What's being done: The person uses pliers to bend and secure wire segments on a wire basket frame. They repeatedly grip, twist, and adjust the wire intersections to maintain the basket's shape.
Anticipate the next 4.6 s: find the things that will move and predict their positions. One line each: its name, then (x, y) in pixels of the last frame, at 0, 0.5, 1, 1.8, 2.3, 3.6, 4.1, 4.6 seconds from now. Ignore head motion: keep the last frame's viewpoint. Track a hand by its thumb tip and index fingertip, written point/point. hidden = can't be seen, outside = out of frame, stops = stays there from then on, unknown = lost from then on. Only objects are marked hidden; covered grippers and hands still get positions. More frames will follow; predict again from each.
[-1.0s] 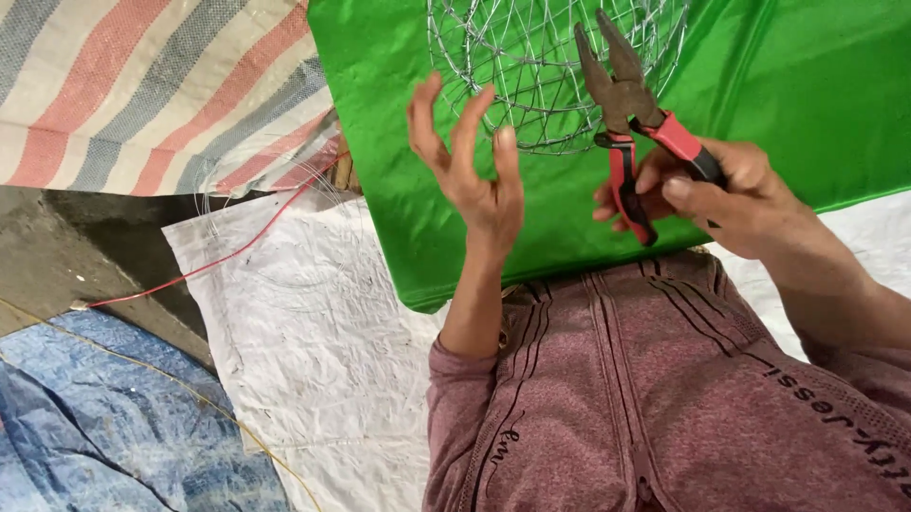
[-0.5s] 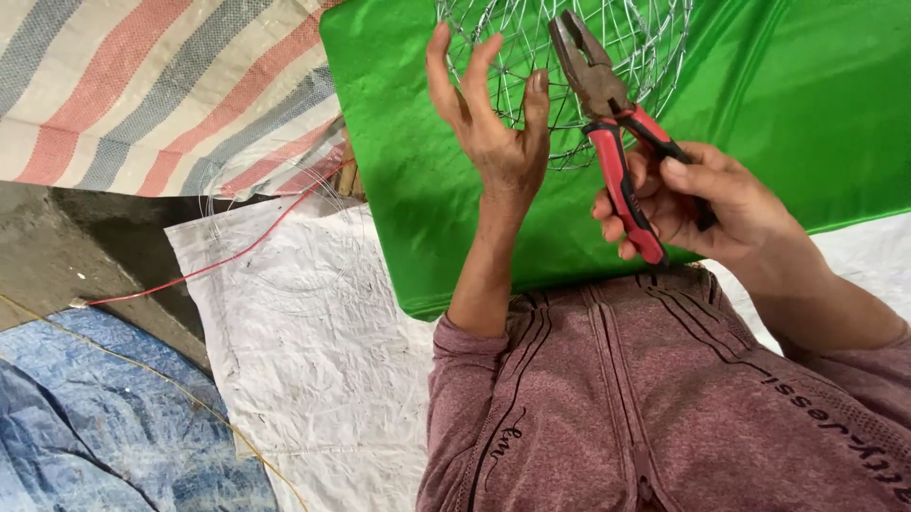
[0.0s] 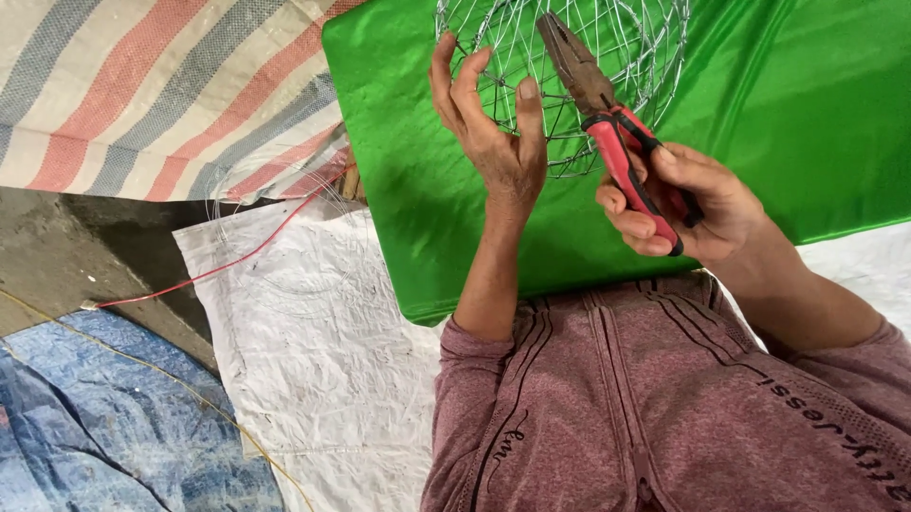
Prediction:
red and black pliers: (609, 122) (621, 133) (577, 172) (573, 166) (625, 177) (638, 126) (646, 164) (623, 163)
left hand: (525, 83)/(490, 54) (522, 85)/(490, 56) (520, 97)/(487, 57) (520, 98)/(485, 60) (522, 97)/(486, 60) (572, 99)/(565, 92) (568, 100)/(569, 84) (566, 95)/(565, 90)
right hand: (656, 161)/(616, 176) (666, 177)/(640, 193) (620, 217)/(604, 226) (611, 200)/(585, 218) (643, 240)/(621, 239) (692, 159)/(644, 172) (695, 212)/(649, 214) (671, 205)/(626, 204)

